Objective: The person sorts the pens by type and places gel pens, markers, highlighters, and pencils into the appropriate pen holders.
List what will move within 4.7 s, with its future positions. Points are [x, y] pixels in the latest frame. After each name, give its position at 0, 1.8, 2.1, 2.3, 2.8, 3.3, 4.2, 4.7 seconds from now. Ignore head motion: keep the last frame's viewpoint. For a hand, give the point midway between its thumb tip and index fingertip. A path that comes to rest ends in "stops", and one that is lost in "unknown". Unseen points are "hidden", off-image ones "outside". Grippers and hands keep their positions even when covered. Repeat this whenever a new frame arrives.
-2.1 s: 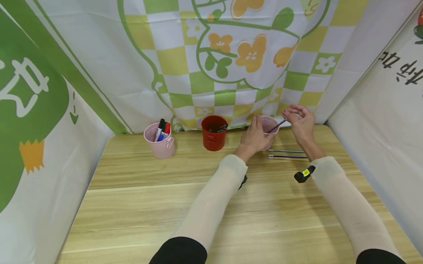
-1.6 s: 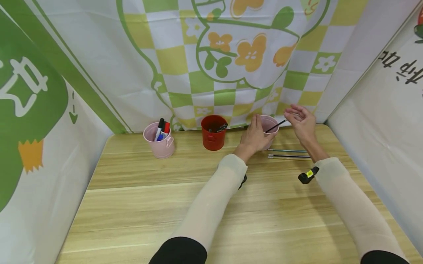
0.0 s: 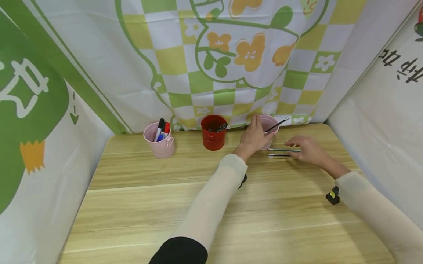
yellow pencil: [288, 154] [291, 160] [291, 158] [291, 157] [293, 154] [295, 149] [300, 133] [306, 117]
right hand: [278, 148] [271, 158] [271, 156] [272, 154] [274, 151] [278, 146] [291, 124] [302, 109]

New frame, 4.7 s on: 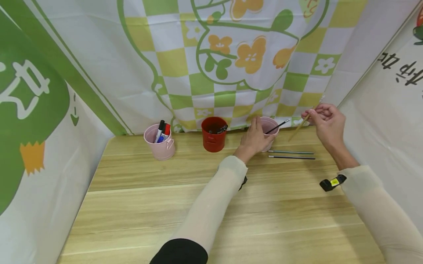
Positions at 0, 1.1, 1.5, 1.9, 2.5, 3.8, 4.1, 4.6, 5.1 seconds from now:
yellow pencil: [306, 119] [296, 115] [277, 129] stops
right hand: [303, 111] [292, 109] [285, 112] [286, 112] [290, 115] [281, 143] [279, 148] [275, 154] [273, 157]

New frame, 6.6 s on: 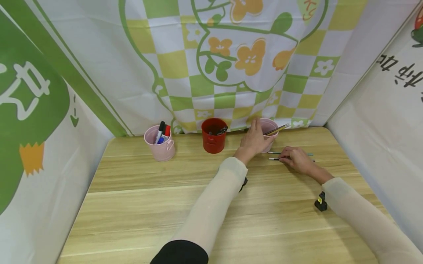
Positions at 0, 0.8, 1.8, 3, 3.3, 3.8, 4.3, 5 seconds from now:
dark blue pencil: [292, 160] [293, 157] [299, 148] [298, 121] [298, 114] [299, 111] [293, 118] [277, 131]
right hand: [272, 158] [275, 154] [282, 141] [292, 110] [295, 104] [299, 102] [293, 107] [286, 116]

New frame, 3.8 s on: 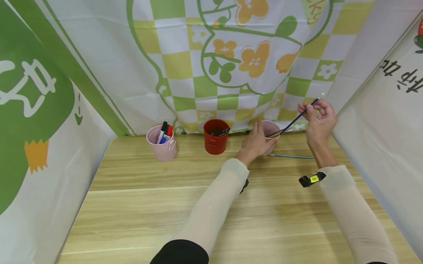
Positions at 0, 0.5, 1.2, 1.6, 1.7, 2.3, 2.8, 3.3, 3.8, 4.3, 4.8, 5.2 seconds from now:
dark blue pencil: [302, 114] [295, 121] [279, 133] stops
right hand: [301, 104] [295, 110] [288, 118] [291, 121] [292, 122] [289, 131] [279, 142] [276, 148] [273, 154] stops

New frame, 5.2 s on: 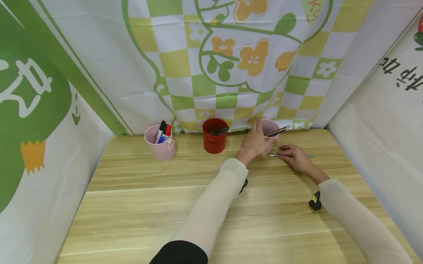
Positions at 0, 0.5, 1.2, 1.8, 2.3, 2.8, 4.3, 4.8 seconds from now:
teal pencil: [291, 155] [292, 155] [295, 155] [297, 154] [302, 153] [308, 148] [305, 115] [296, 119]
right hand: [271, 154] [272, 155] [273, 152] [277, 150] [284, 147] [291, 138] [306, 105] [296, 110]

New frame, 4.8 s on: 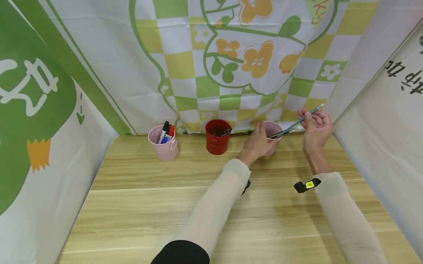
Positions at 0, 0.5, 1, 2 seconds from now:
teal pencil: [299, 121] [291, 127] [283, 134] [283, 134]
right hand: [300, 112] [292, 120] [289, 120] unknown

